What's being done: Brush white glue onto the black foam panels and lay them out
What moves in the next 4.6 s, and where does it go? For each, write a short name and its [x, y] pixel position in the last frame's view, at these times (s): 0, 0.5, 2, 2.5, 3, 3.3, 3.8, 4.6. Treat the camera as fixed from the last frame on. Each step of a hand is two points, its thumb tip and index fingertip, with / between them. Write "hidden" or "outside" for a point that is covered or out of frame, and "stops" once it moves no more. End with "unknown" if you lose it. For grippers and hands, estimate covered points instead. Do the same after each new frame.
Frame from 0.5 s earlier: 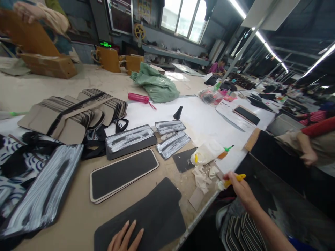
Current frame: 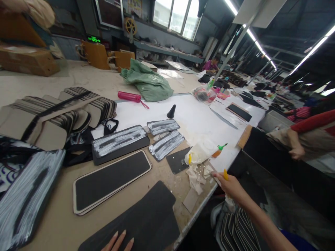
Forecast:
yellow-handled glue brush: [227, 183] [221, 214] [196, 162] [191, 179] [184, 203] [162, 220] [144, 235] outside
black foam panel: hidden [127, 235] [138, 227] [137, 226] [133, 245] [129, 246] stops
right hand: [216, 173]/[214, 178] [208, 198]/[210, 209] [193, 163]/[193, 162] unknown

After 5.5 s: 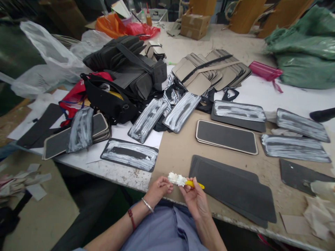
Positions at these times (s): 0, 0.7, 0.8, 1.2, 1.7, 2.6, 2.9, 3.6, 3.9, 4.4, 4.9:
yellow-handled glue brush: [186, 182] [183, 183] [183, 183] [240, 188] [225, 177] [325, 228] [254, 195] [210, 184] [214, 184] [257, 209] [305, 236]
black foam panel: [233, 187] [233, 187] [233, 187] [233, 187] [232, 190] [239, 190] [228, 183] [227, 186] [226, 185] [228, 182] [231, 185]
left hand: [173, 186]/[169, 184] [160, 189]/[158, 186] [160, 190]/[158, 188] [178, 192]/[184, 188] [202, 191]/[207, 187] [203, 186]/[208, 185] [196, 183]/[200, 182] [195, 183]/[191, 182] [195, 182]/[191, 182] [194, 182]/[192, 184] [196, 184]/[193, 185]
right hand: [195, 180]/[192, 180] [192, 180]/[189, 181] [192, 181]/[190, 181] [256, 188]/[245, 187] [232, 174]/[224, 173] outside/[323, 224] [263, 197]/[254, 191] [210, 187]/[206, 181] [218, 182]/[213, 182] [266, 208]/[256, 205] [319, 237]/[305, 233]

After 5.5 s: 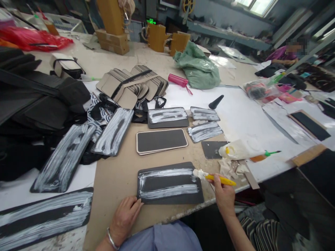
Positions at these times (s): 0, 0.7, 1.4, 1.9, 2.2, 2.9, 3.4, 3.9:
yellow-handled glue brush: [213, 178] [217, 186] [160, 182] [159, 186] [190, 188] [183, 199] [190, 200] [192, 200]
left hand: [140, 204]/[142, 203] [140, 203]/[142, 204] [141, 201]/[140, 205] [140, 201]/[139, 206] [139, 201]/[139, 206] [138, 204]/[140, 205] [136, 199]/[141, 192] [139, 194]/[138, 195]
right hand: [215, 175]/[211, 175] [219, 184]/[217, 183] [157, 181]/[158, 179] [159, 184]/[160, 183] [188, 187]/[190, 186] [180, 204]/[179, 195] [187, 205]/[185, 196] [188, 204]/[185, 195]

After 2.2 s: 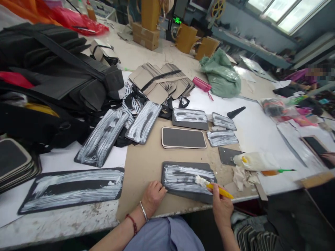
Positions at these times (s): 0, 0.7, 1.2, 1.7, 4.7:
yellow-handled glue brush: [213, 187] [212, 194] [215, 196] [219, 197] hidden
black foam panel: [188, 179] [187, 179] [187, 176] [185, 175] [25, 79]
left hand: [166, 189]/[164, 193] [165, 191]/[165, 192] [164, 186]/[166, 182] [166, 182]/[164, 183] outside
right hand: [214, 185]/[211, 185] [210, 198]/[206, 190] [213, 200]/[210, 192] [216, 200]/[211, 192] unknown

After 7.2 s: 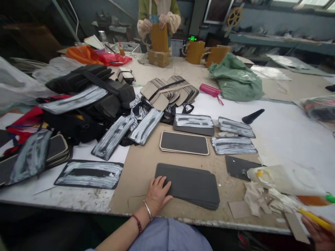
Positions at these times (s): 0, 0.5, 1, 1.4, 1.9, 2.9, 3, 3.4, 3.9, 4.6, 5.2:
yellow-handled glue brush: [304, 213] [185, 178] [188, 176] [229, 188] [192, 186] [171, 187] [171, 186] [170, 191] [176, 192] [226, 197] [207, 187]
black foam panel: [187, 185] [184, 182] [181, 181] [182, 183] [180, 182] [183, 184] stops
left hand: [170, 197]/[171, 183] [161, 193]/[165, 189] [160, 192]/[165, 189] [159, 192]/[165, 189] [151, 190]/[158, 188] [160, 196]/[158, 201] [161, 193]/[158, 198] [156, 186]/[156, 191] [149, 188]/[158, 185] [153, 191]/[159, 187] [151, 189]/[157, 189]
right hand: [327, 217]/[316, 214] [189, 176]/[187, 176] [191, 174]/[190, 175] [232, 186]/[230, 187] [194, 186]/[192, 183] [173, 187]/[173, 184] [172, 186]/[172, 182] [170, 192]/[169, 188] [179, 191]/[177, 189] [224, 199]/[222, 194] [207, 190]/[203, 181]

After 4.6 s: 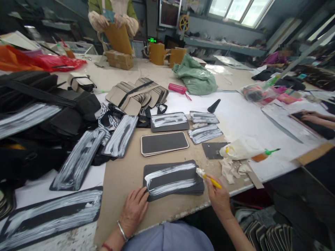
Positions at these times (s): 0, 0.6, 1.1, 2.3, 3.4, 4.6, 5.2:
yellow-handled glue brush: [208, 178] [193, 176] [200, 182] [157, 173] [221, 189] hidden hidden
black foam panel: [173, 180] [171, 180] [172, 179] [172, 179] [172, 181] [195, 129] hidden
left hand: [144, 201]/[150, 195] [142, 200]/[148, 197] [143, 201]/[149, 198] [146, 189]/[143, 191] [147, 191]/[143, 191] [179, 129]/[168, 121] unknown
right hand: [208, 181]/[205, 177] [194, 179]/[189, 172] [198, 186]/[193, 180] [159, 170]/[158, 172] [221, 188]/[218, 186] unknown

